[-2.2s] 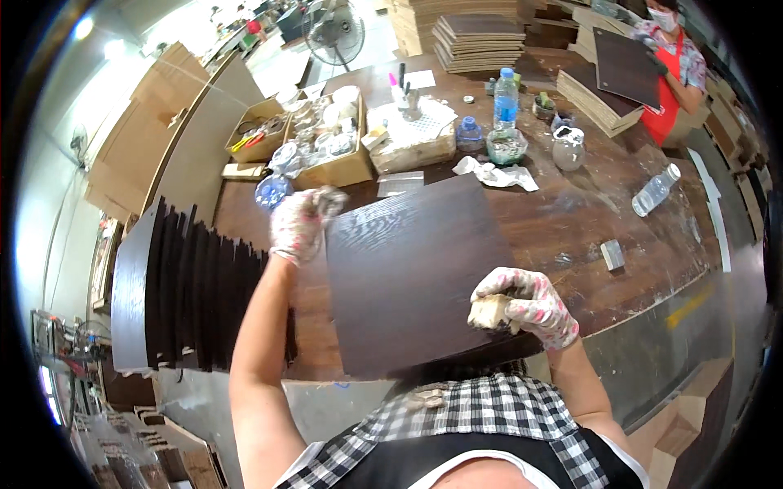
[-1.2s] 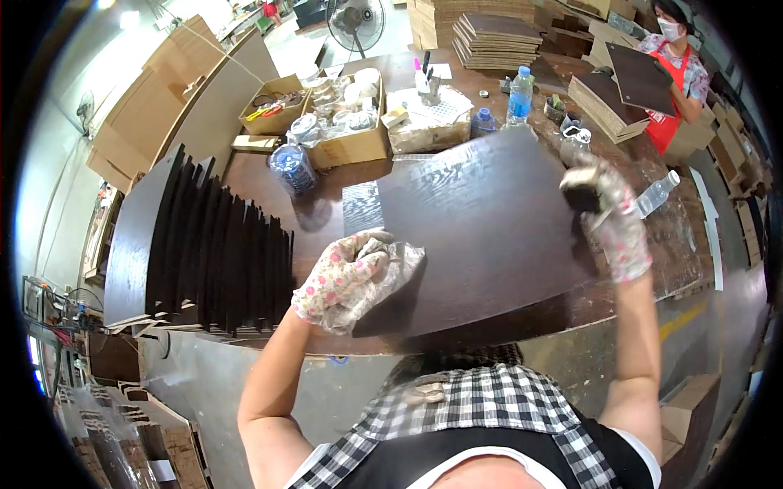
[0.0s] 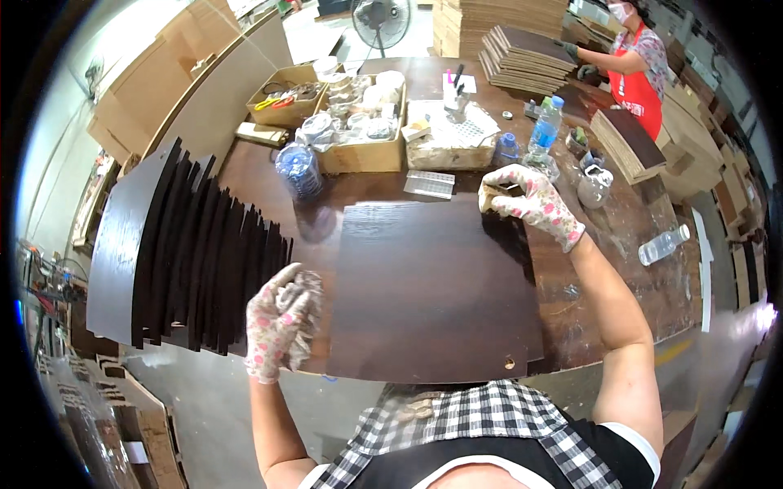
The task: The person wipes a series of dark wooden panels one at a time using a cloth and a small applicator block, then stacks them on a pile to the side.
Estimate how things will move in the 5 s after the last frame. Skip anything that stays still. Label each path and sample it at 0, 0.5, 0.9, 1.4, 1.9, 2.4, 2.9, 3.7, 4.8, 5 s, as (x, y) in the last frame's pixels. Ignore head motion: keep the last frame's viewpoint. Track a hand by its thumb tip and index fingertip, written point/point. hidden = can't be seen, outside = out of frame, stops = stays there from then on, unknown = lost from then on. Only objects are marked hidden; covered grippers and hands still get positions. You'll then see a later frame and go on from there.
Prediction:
stained white cloth: (302, 312) (343, 313) (349, 316) (346, 313) (351, 313) (355, 312) (318, 309) (284, 332) (494, 286) (514, 253)
small applicator block: (494, 199) (351, 201) (553, 193) (552, 307) (500, 378) (410, 388) (398, 376) (388, 172) (624, 331) (613, 308)
dark wooden panel: (433, 293) (440, 297) (445, 287) (449, 289) (441, 294) (448, 290) stops
left hand: (310, 299)/(301, 267) (353, 314)/(351, 286) (354, 310)/(358, 289) (349, 303)/(354, 282) (362, 299)/(365, 280) (366, 295)/(367, 277) (300, 288)/(299, 270) (283, 335)/(268, 306) (501, 292)/(511, 271) (516, 261)/(529, 240)
right hand: (494, 203)/(488, 183) (350, 211)/(347, 188) (544, 196)/(540, 182) (549, 319)/(551, 292) (493, 376)/(515, 359) (412, 386)/(417, 369) (410, 384)/(404, 361) (381, 167)/(382, 156) (631, 332)/(634, 317) (623, 309)/(623, 293)

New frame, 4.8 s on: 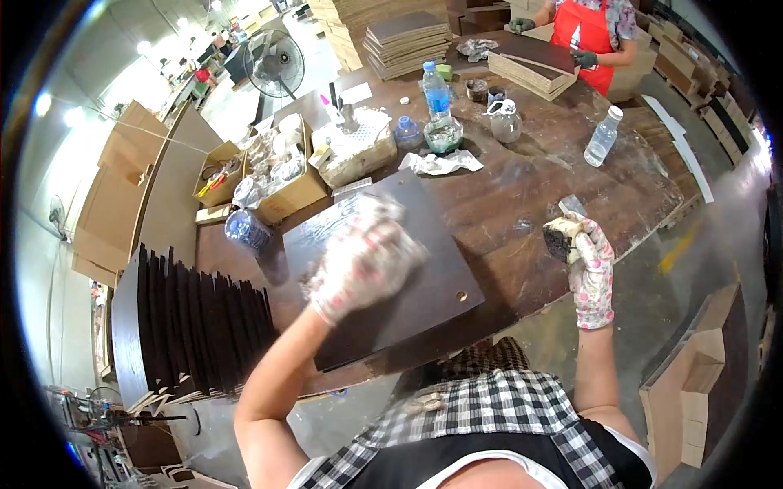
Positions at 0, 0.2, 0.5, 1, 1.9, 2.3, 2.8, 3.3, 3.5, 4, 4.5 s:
stained white cloth: (394, 254) (409, 219) (391, 319) (449, 319) (292, 387) (238, 428) (181, 420) (205, 435) (227, 445) (297, 431) (282, 410)
small applicator block: (562, 238) (541, 222) (523, 215) (461, 239) (428, 289) (446, 209) (404, 224) (401, 233) (380, 241) (369, 270) (369, 270)
dark wooden panel: (382, 271) (382, 271) (361, 281) (353, 273) (325, 294) (217, 311) (125, 351) (127, 358) stops
left hand: (404, 257)/(403, 235) (415, 225)/(417, 202) (399, 357)/(403, 322) (419, 347)/(424, 309) (285, 346)/(294, 335) (195, 397)/(201, 382) (130, 405)/(138, 399) (167, 422)/(162, 408) (188, 431)/(190, 419) (264, 425)/(270, 418) (244, 399)/(252, 387)
right hand: (576, 235)/(572, 219) (557, 218)/(550, 202) (538, 208)/(530, 195) (481, 227)/(465, 212) (441, 286)/(430, 258) (477, 190)/(441, 176) (431, 203)/(410, 192) (418, 214)/(395, 200) (392, 238)/(375, 216) (393, 321)/(361, 308) (299, 346)/(297, 333)

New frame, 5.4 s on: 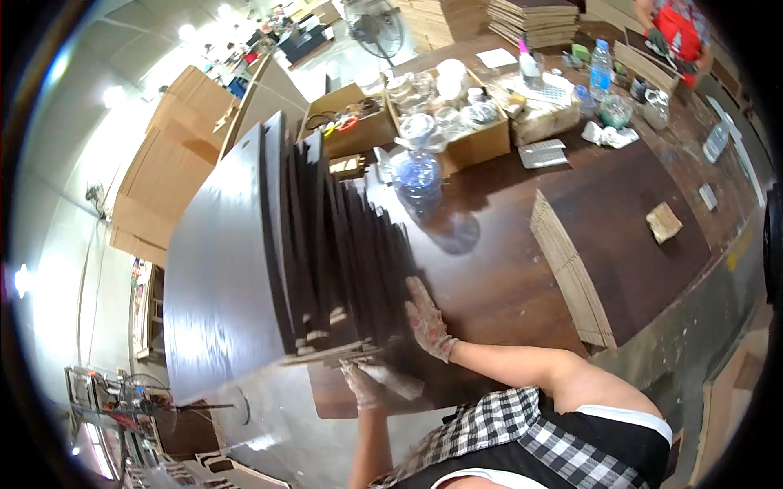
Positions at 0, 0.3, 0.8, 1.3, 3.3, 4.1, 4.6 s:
stained white cloth: (394, 379) (377, 332) (355, 297) (383, 338) (410, 306) (270, 222) (275, 226)
small applicator block: (663, 222) (663, 222) (663, 222) (663, 222) (644, 173) (640, 160) (638, 153)
dark wooden panel: (223, 263) (227, 204) (222, 167) (219, 153) stops
staggered stack of dark panels: (312, 257) (300, 219) (285, 191) (292, 196) stops
left hand: (343, 357)/(352, 346) (321, 311)/(337, 303) (309, 272)/(323, 270) (367, 325)/(359, 317) (367, 297)/(361, 283) (234, 220)/(215, 232) (235, 225)/(215, 238)
right hand: (406, 304)/(411, 278) (388, 259)/(393, 238) (371, 220)/(378, 205) (404, 309)/(401, 289) (651, 151)/(626, 151) (649, 143)/(628, 126) (652, 146)/(634, 135)

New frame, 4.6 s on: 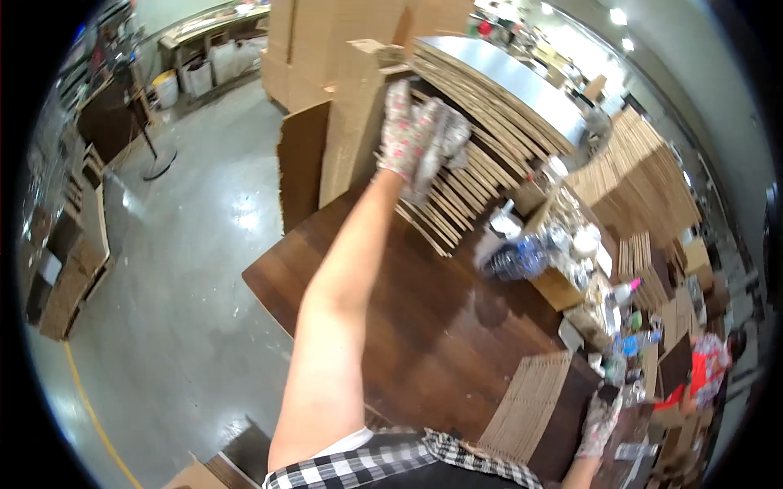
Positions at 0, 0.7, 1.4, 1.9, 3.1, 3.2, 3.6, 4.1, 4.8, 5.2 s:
stained white cloth: (443, 147) (416, 375) (454, 412) (540, 431) (477, 403) (455, 406) (444, 417) (579, 396) (500, 429) (530, 430)
small applicator block: (608, 392) (538, 460) (562, 383) (594, 356) (572, 483) (548, 483) (528, 470) (600, 477) (604, 458) (603, 453)
left hand: (434, 105)/(399, 82) (430, 346)/(430, 332) (460, 393)/(458, 376) (539, 418)/(548, 401) (488, 383)/(488, 363) (467, 381)/(467, 365) (456, 398)/(460, 382) (585, 393)/(598, 367) (496, 423)/(513, 405) (534, 423)/(545, 404)
right hand: (618, 398)/(616, 383) (534, 465)/(534, 447) (554, 387)/(555, 370) (593, 365)/(591, 343) (555, 485)/(584, 474) (529, 484)/(557, 472) (509, 473)/(541, 457) (594, 478)/(610, 472) (602, 462)/(611, 449) (608, 459)/(613, 442)

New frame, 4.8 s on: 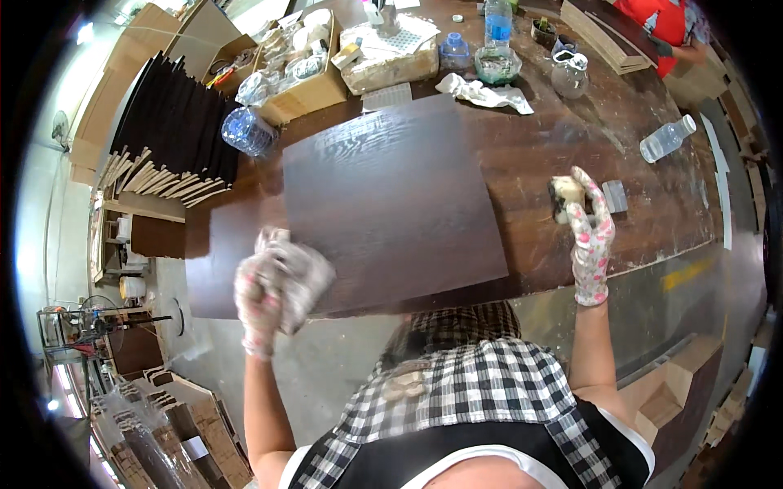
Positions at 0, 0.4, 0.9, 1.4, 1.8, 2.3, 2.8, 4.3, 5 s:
stained white cloth: (298, 276) (321, 257) (268, 240) (165, 256) (292, 262) (304, 236) (296, 244) (312, 252) (297, 245)
small applicator block: (566, 197) (522, 197) outside (511, 144) (439, 98) (291, 152) (458, 76) (444, 308) (444, 262)
dark wooden panel: (391, 205) (397, 206) (325, 182) (261, 247) (393, 214) (397, 219) (396, 206) (401, 204) (378, 207)
left hand: (279, 277)/(271, 253) (315, 248)/(309, 221) (250, 221)/(257, 201) (170, 236)/(173, 214) (302, 227)/(291, 194) (309, 230)/(298, 199) (302, 224)/(303, 205) (311, 210)/(307, 190) (277, 223)/(274, 205)
right hand: (570, 206)/(575, 173) (539, 203)/(537, 165) unknown

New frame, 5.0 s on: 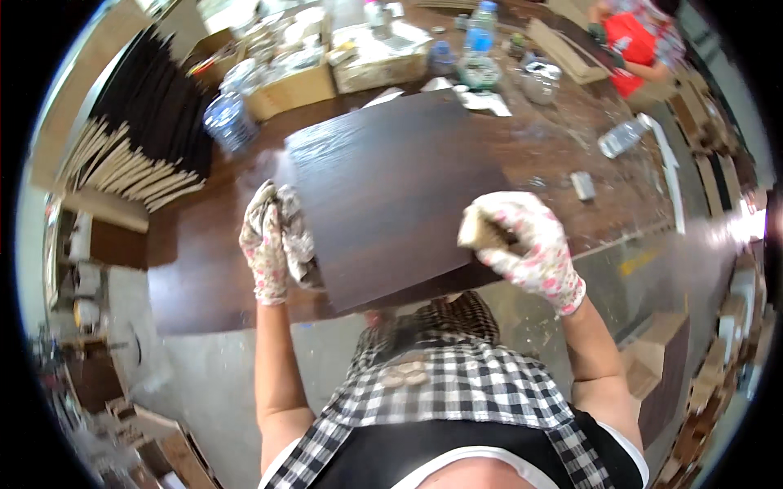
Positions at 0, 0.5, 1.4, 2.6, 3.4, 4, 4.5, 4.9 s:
stained white cloth: (295, 235) (272, 317) (492, 156) (367, 222) (273, 360) (236, 378) (269, 338) (314, 277)
small applicator block: (481, 230) (305, 190) (558, 139) (524, 126) (341, 141) (355, 214) (303, 152) (363, 106)
dark wooden panel: (385, 193) (418, 195) (418, 195) (439, 175) (265, 258) (198, 283) stops
left hand: (273, 210)/(270, 191) (239, 301)/(235, 288) (486, 171)/(497, 141) (357, 215)/(355, 189) (240, 323)/(246, 311) (195, 348)/(209, 355) (242, 308)/(249, 303) (316, 247)/(306, 216)
right hand: (485, 254)/(484, 214) (306, 199)/(288, 185) (569, 143)/(564, 120) (533, 126)/(532, 105) (349, 137)/(339, 101) (367, 228)/(344, 199) (305, 169)/(288, 153) (371, 111)/(351, 99)

